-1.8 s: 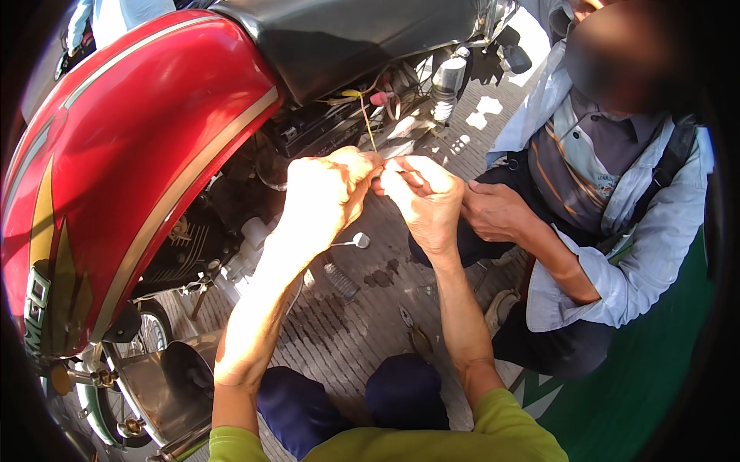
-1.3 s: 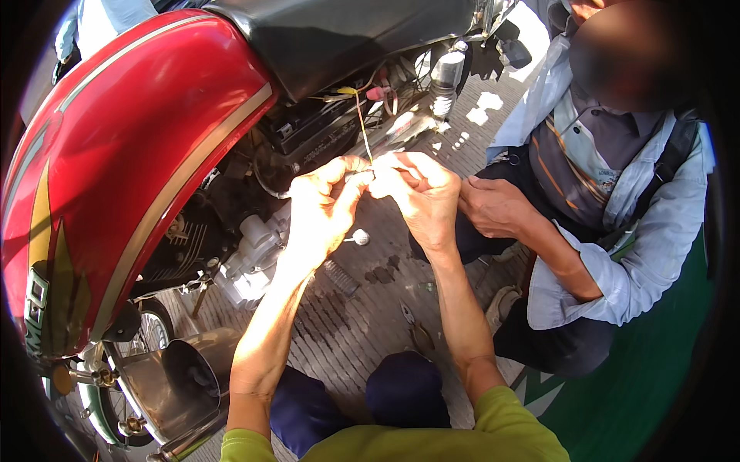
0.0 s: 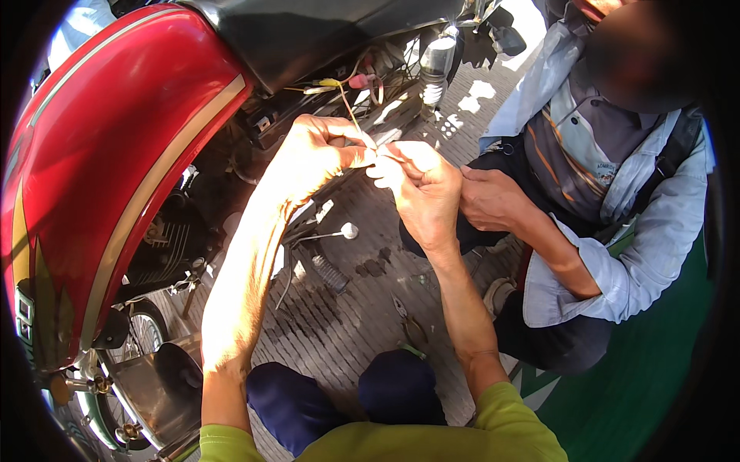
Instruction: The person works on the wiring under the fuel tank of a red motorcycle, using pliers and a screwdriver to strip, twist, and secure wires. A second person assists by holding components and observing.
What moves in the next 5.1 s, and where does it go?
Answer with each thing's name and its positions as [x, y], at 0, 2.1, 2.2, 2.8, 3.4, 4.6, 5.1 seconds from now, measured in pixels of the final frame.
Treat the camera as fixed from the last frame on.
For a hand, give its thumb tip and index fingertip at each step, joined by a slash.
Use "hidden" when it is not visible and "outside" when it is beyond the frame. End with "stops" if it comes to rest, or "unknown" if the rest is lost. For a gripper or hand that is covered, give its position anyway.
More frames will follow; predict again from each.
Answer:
yellow wire: [351, 115] [299, 125] [298, 126] [291, 118] [287, 119] [293, 98] [284, 102]
left hand: [370, 157]/[373, 149] [287, 173]/[291, 174] [287, 172]/[288, 175] [264, 165]/[262, 173] [262, 166]/[270, 162] [272, 154]/[269, 144] [267, 157]/[261, 149]
right hand: [382, 161]/[382, 148] [309, 173]/[302, 160] [308, 173]/[302, 160] [286, 159]/[293, 151] [285, 159]/[286, 150] [276, 140]/[278, 134] [271, 144]/[272, 137]

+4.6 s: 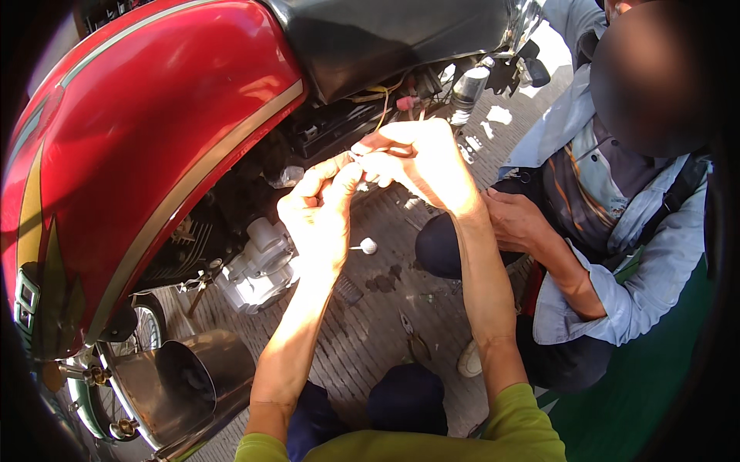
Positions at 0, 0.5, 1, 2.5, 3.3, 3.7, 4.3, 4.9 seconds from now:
yellow wire: [382, 118] [371, 119] [366, 122] [387, 135] [394, 138] [379, 144] [370, 142] [383, 146]
left hand: [354, 168]/[349, 158] [345, 170]/[340, 161] [349, 169]/[343, 163] [364, 172]/[369, 169] [377, 174]/[380, 175] [356, 172]/[363, 175] [348, 173]/[357, 179] [350, 171]/[362, 184]
right hand: [364, 156]/[360, 149] [355, 158]/[352, 151] [364, 157]/[363, 147] [380, 178]/[378, 163] [396, 170]/[390, 166] [379, 188]/[380, 174] [365, 187]/[372, 173] [375, 183]/[378, 180]

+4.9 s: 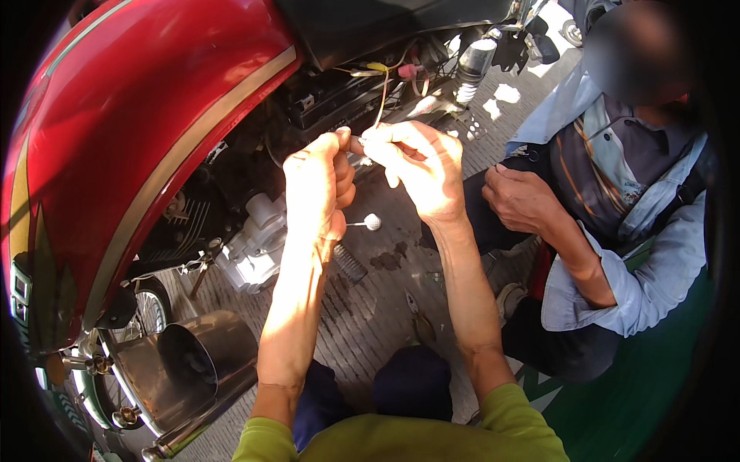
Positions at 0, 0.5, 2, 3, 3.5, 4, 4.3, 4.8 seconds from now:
yellow wire: [382, 105] [388, 107] [372, 94] [376, 79] [373, 83] [380, 78] [372, 80] [369, 81]
white plastic connector with cable: hidden hidden [285, 166] [291, 107] [291, 107] [305, 131] [289, 159] [289, 159]
left hand: [345, 133]/[359, 148] [364, 150]/[369, 154] [301, 165]/[268, 162] [309, 292]/[312, 278] [266, 163]/[256, 142] [295, 149]/[285, 128] [271, 209]/[282, 198] [298, 253]/[310, 242]
right hand: [373, 146]/[376, 143] [388, 153]/[383, 142] [364, 137]/[359, 118] [354, 124]/[348, 105] [349, 129]/[344, 109] [353, 124]/[345, 107] [346, 124]/[341, 108] [343, 127]/[339, 107]

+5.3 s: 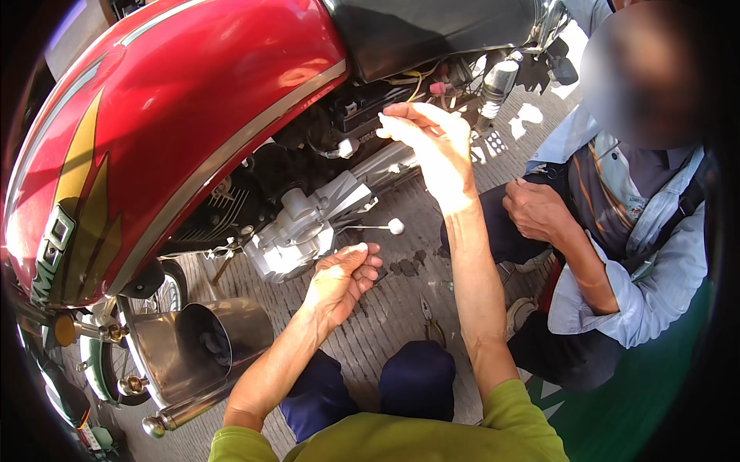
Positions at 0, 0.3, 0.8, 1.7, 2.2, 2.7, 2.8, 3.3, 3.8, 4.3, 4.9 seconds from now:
yellow wire: [413, 95] [413, 90] [428, 83] [426, 79] [424, 81] [431, 90] [432, 91] [434, 93] [424, 86] [419, 81] [402, 79]
white plastic connector with cable: [347, 148] [347, 148] [358, 96] [361, 94] [362, 95] [373, 98] [373, 100] [371, 101] [367, 97] [368, 95] [357, 94]
left hand: [362, 246]/[374, 249] [342, 167]/[347, 157] [361, 94]/[358, 86] [358, 95]/[356, 86] [367, 102]/[361, 90] [390, 133]/[367, 90] [398, 143]/[367, 97] [379, 150]/[370, 102] [374, 117]/[369, 94] [371, 102]/[369, 89] [354, 99]/[355, 90]
right hand: [390, 126]/[386, 112] [389, 120]/[385, 108] [406, 113]/[401, 100] [403, 110]/[401, 99] [403, 111]/[399, 100] [410, 119]/[408, 105] [410, 120]/[407, 106] [414, 122]/[409, 108] [402, 113]/[397, 100] [395, 103]/[391, 92] [372, 102]/[368, 92]

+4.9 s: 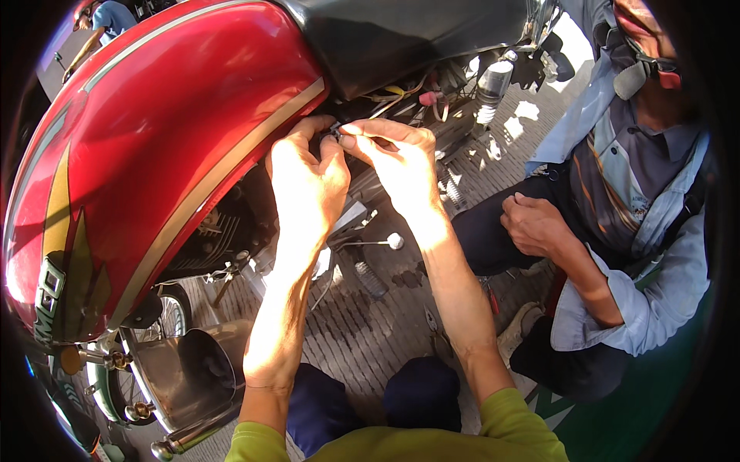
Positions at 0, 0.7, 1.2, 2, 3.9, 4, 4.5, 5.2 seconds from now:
white plastic connector with cable: [335, 128] [327, 125] [325, 126] [327, 122] [326, 115] [327, 113] [327, 114] [319, 112]
left hand: [329, 137]/[332, 125] [319, 142]/[325, 122] [315, 143]/[322, 123] [321, 137]/[324, 118] [315, 123]/[321, 110] [314, 121]/[320, 110] [315, 131]/[319, 117] [319, 132]/[317, 110]
right hand: [350, 138]/[346, 126] [343, 137]/[338, 122] [337, 141]/[335, 127] [341, 133]/[339, 120] [346, 126]/[341, 114] [346, 125]/[340, 114] [343, 124]/[337, 113] [335, 129]/[334, 115]

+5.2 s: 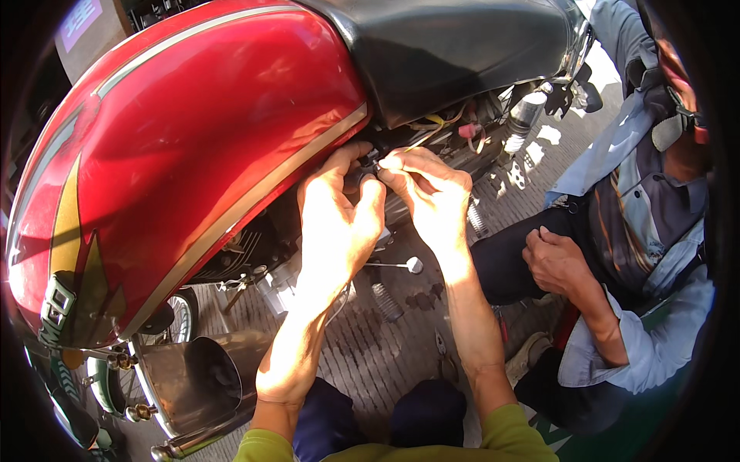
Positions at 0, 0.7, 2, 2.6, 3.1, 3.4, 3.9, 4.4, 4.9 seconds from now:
yellow wire: [422, 139] [419, 137] [423, 137] [424, 158] stops
white plastic connector with cable: [371, 155] [365, 154] [388, 165] [393, 179] [415, 190] [427, 196] [443, 204] [405, 179] [405, 175]
red-handled screwdriver: [501, 321] [501, 321] [501, 321] [501, 321] [501, 321] [501, 321] [506, 344] [499, 344] [491, 313]
left hand: [372, 180]/[368, 151] [367, 172]/[362, 149] [386, 176]/[383, 156] [399, 183]/[393, 171] unknown
right hand: [386, 174]/[387, 159] [379, 166]/[379, 154] [402, 166]/[402, 156] [432, 198]/[430, 188] [451, 381]/[451, 381] [477, 364]/[479, 363] [492, 355]/[500, 351] [478, 359]/[485, 332] [477, 330]/[489, 296]

